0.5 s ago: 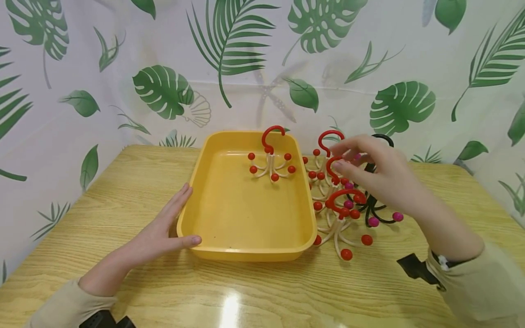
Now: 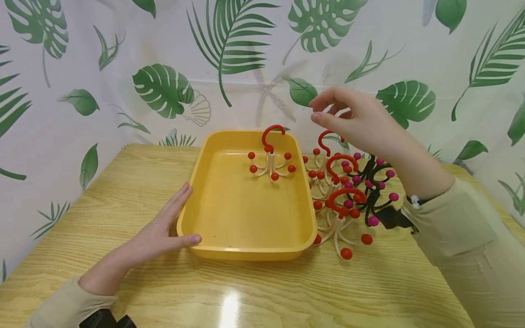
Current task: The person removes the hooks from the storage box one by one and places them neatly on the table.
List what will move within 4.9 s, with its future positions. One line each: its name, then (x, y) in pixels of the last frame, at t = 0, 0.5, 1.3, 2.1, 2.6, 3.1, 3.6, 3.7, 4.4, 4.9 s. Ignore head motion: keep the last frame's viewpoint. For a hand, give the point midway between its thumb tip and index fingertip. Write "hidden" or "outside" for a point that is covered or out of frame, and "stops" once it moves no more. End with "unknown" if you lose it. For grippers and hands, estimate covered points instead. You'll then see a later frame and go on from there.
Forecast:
red and cream multi-prong hook: (271, 156) (271, 156) (270, 156) (267, 156) (278, 126) (349, 141) (414, 197) (412, 204) (396, 221) (391, 226)
right hand: (315, 118) (303, 102) (280, 133) (275, 131) (295, 88) (384, 85) (442, 146) (439, 151) (414, 185) (406, 194)

